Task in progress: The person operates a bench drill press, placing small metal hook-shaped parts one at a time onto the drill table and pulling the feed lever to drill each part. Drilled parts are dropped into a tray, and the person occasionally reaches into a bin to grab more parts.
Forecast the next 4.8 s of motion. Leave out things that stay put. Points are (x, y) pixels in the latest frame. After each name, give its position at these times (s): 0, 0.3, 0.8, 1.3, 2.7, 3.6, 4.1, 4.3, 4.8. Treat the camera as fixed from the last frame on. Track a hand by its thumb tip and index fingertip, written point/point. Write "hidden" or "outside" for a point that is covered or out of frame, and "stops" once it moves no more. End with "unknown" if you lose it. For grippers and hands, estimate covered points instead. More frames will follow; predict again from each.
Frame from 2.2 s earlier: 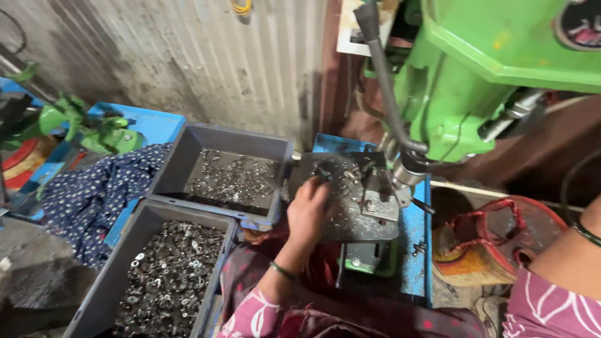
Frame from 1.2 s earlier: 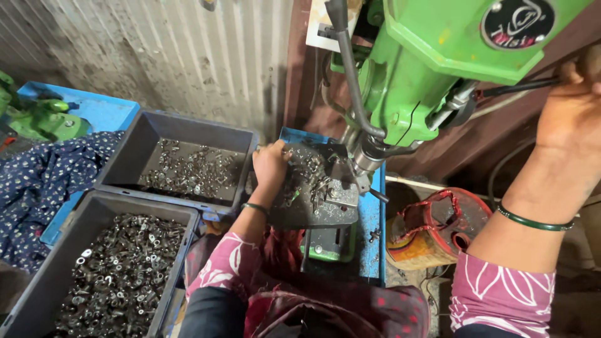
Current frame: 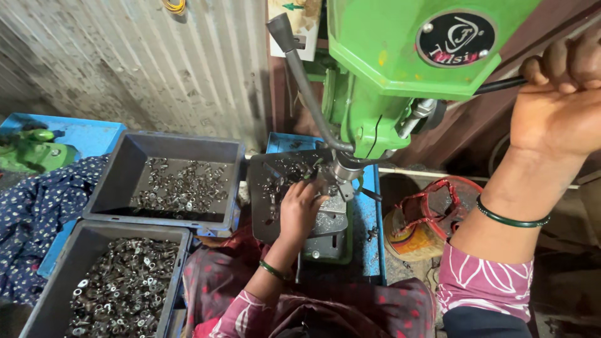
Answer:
black drill press feed lever: (521, 81) (519, 81) (523, 80) (501, 161) (501, 171) (543, 69) (544, 71) (542, 71) (537, 73)
left hand: (327, 198)/(321, 183) (325, 194)/(322, 180) (333, 191)/(323, 179) (324, 195)/(323, 175) (310, 183)/(299, 183) (319, 193)/(314, 191) (314, 190)/(314, 183) stops
right hand: (599, 59)/(583, 101) outside/(580, 99) outside/(587, 97) (593, 212)/(533, 209) (583, 222)/(544, 223) outside outside outside outside/(596, 88)

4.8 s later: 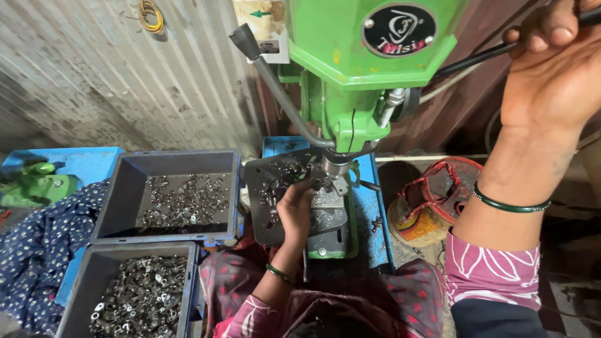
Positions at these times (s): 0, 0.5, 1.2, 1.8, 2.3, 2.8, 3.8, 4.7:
black drill press feed lever: (509, 46) (509, 50) (510, 64) (483, 143) (489, 142) (515, 54) (513, 53) (508, 58)
left hand: (312, 191)/(311, 181) (311, 187)/(310, 179) (317, 188)/(318, 176) (317, 194)/(317, 176) (280, 192)/(276, 180) (312, 190)/(306, 176) (287, 181)/(278, 173) (317, 195)/(310, 184)
right hand: outside/(568, 53) outside/(566, 51) outside/(559, 63) (583, 197)/(534, 191) (585, 193)/(541, 187) (593, 35)/(559, 51) outside/(569, 59) (588, 48)/(552, 71)

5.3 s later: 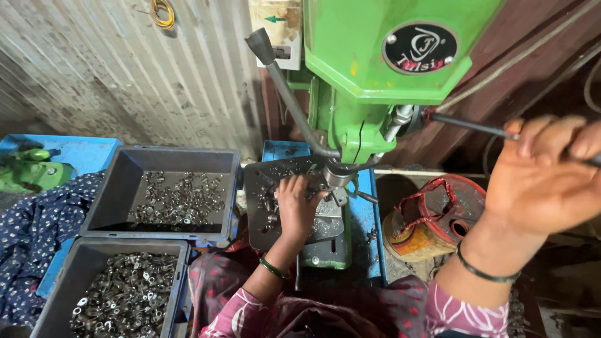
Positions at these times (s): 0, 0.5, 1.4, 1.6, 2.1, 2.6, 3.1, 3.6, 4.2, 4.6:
black drill press feed lever: (505, 134) (487, 170) (515, 56) (512, 60) (508, 61) (487, 169) (486, 169) (509, 47) (487, 168) (516, 73)
small metal hook part: hidden hidden hidden (306, 192) (325, 192) (325, 192) (324, 190) hidden hidden hidden
left hand: (326, 194)/(312, 180) (303, 193)/(285, 174) (314, 188)/(311, 195) (305, 193)/(304, 190) (320, 199)/(318, 190) (316, 194)/(315, 187) (312, 196)/(308, 182) (317, 190)/(310, 188) (317, 189)/(312, 191) (312, 189)/(309, 192)
right hand: (597, 169)/(553, 169) (567, 224)/(531, 214) outside/(576, 57) outside/(572, 58) outside/(568, 64) (572, 219)/(526, 215) (572, 223)/(525, 217) outside/(570, 35) (571, 219)/(525, 214) outside/(568, 68)

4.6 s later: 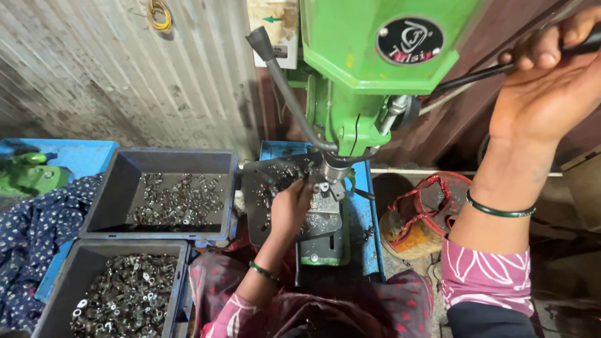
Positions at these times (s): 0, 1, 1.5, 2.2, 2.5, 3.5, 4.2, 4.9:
black drill press feed lever: (502, 69) (475, 160) (486, 150) (501, 81) (498, 81) (494, 83) (477, 161) (493, 106)
left hand: (310, 186)/(307, 189) (324, 202)/(313, 177) (303, 195)/(296, 180) (303, 204)/(297, 190) (301, 198)/(300, 186) (317, 196)/(308, 186) (321, 193)/(300, 172) (280, 183)/(272, 176)
right hand: outside/(551, 63) (555, 210)/(513, 203) (574, 193)/(527, 184) (569, 63)/(522, 80) (576, 60)/(529, 76) (575, 74)/(531, 86) (561, 210)/(521, 202) (588, 120)/(542, 121)

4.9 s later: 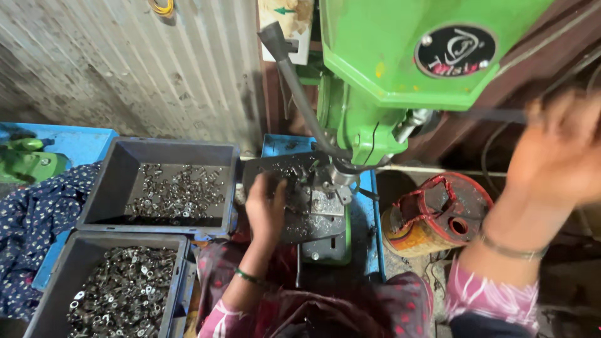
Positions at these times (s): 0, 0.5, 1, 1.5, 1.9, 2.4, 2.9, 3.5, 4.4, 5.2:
black drill press feed lever: (518, 115) (520, 105) (494, 173) (517, 39) (517, 39) (519, 53) (525, 95) (529, 97) (492, 170) (519, 54)
left hand: (283, 182)/(276, 175) (313, 180)/(308, 188) (287, 179)/(285, 184) (318, 183)/(316, 192) (318, 190)/(313, 183) (321, 196)/(316, 185) (322, 200)/(317, 190) (320, 193)/(318, 184) stops
right hand: outside/(571, 134) outside/(566, 121) (593, 236)/(535, 222) outside/(576, 17) outside/(574, 19) outside/(582, 39) outside/(584, 108) outside/(580, 121) (576, 218)/(535, 224) outside/(600, 45)

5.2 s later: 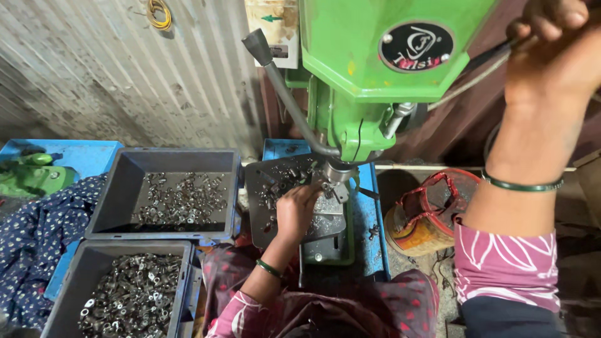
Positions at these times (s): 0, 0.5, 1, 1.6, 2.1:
black drill press feed lever: (504, 47) (482, 163) (510, 68) (511, 75) (506, 77)
left hand: (320, 192)/(319, 183) (318, 193)/(318, 185) (277, 186)/(283, 178) (293, 188)/(298, 180) (302, 190)/(287, 169)
right hand: outside/(581, 34) (568, 212)/(526, 217) (597, 38)/(575, 78) (596, 48)/(575, 89) outside/(577, 86)

